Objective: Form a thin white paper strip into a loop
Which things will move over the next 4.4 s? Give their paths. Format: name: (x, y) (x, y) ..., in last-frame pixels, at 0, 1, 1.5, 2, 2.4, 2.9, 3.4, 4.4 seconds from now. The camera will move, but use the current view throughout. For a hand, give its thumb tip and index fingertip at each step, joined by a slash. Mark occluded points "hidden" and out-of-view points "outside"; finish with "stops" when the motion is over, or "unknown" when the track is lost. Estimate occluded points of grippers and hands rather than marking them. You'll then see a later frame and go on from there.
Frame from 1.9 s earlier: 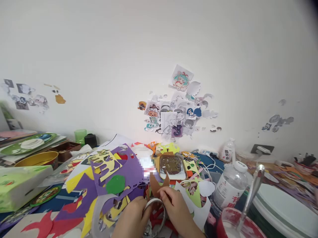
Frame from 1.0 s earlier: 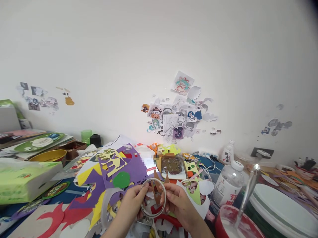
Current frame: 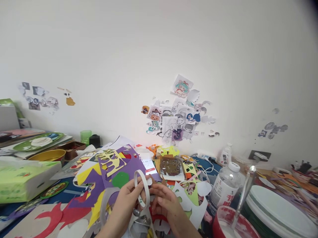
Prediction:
thin white tape roll: (142, 190) (155, 199) (149, 192) (154, 190) (160, 186) (162, 186) (155, 189) (155, 185)
small white oval paper cutout: (149, 182) (153, 199) (150, 193) (152, 196) hidden hidden hidden hidden
left hand: (148, 178)/(150, 178) (154, 185)/(156, 190) (150, 187)/(151, 182) (157, 189)/(154, 192) (156, 184)/(154, 197) (159, 187)/(158, 205) (155, 186)/(150, 198) (148, 180)/(147, 190)
right hand: (158, 198)/(153, 187) (157, 196)/(159, 200) (162, 192)/(156, 199) (161, 199)/(156, 203) (173, 183)/(166, 181) (165, 190)/(167, 172) (166, 192)/(158, 191) (168, 187)/(163, 190)

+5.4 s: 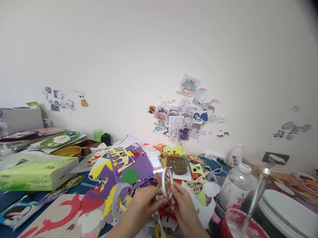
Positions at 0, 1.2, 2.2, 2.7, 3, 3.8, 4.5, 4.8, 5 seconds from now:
thin white tape roll: (167, 183) (159, 187) (168, 186) (157, 188) (161, 192) (155, 187) (163, 206) stops
left hand: (166, 198)/(162, 198) (161, 197)/(161, 206) (166, 198)/(169, 192) (163, 194)/(165, 197) (163, 192)/(165, 199) (159, 190)/(161, 196) (163, 188)/(164, 183) (166, 188)/(164, 182) (167, 189)/(163, 183)
right hand: (171, 184)/(167, 181) (166, 195)/(163, 192) (175, 186)/(171, 191) (175, 188)/(170, 192) (173, 185)/(174, 188) (183, 194)/(186, 192) (169, 187)/(173, 179) (170, 186)/(174, 178) (168, 188)/(173, 175)

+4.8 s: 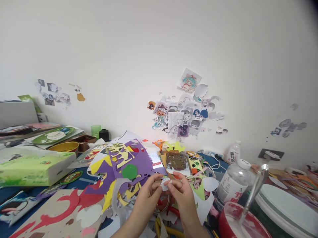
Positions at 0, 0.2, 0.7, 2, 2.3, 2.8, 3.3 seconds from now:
left hand: (167, 183)/(164, 178) (167, 184)/(163, 178) (169, 187)/(167, 194) (163, 189)/(162, 201) (162, 190)/(161, 202) (163, 186)/(163, 198) (166, 183)/(162, 194)
right hand: (170, 181)/(174, 174) (169, 183)/(173, 171) (173, 181)/(169, 187) (169, 188)/(165, 193) (170, 189)/(166, 195) (179, 182)/(175, 186) (201, 197)/(190, 202)

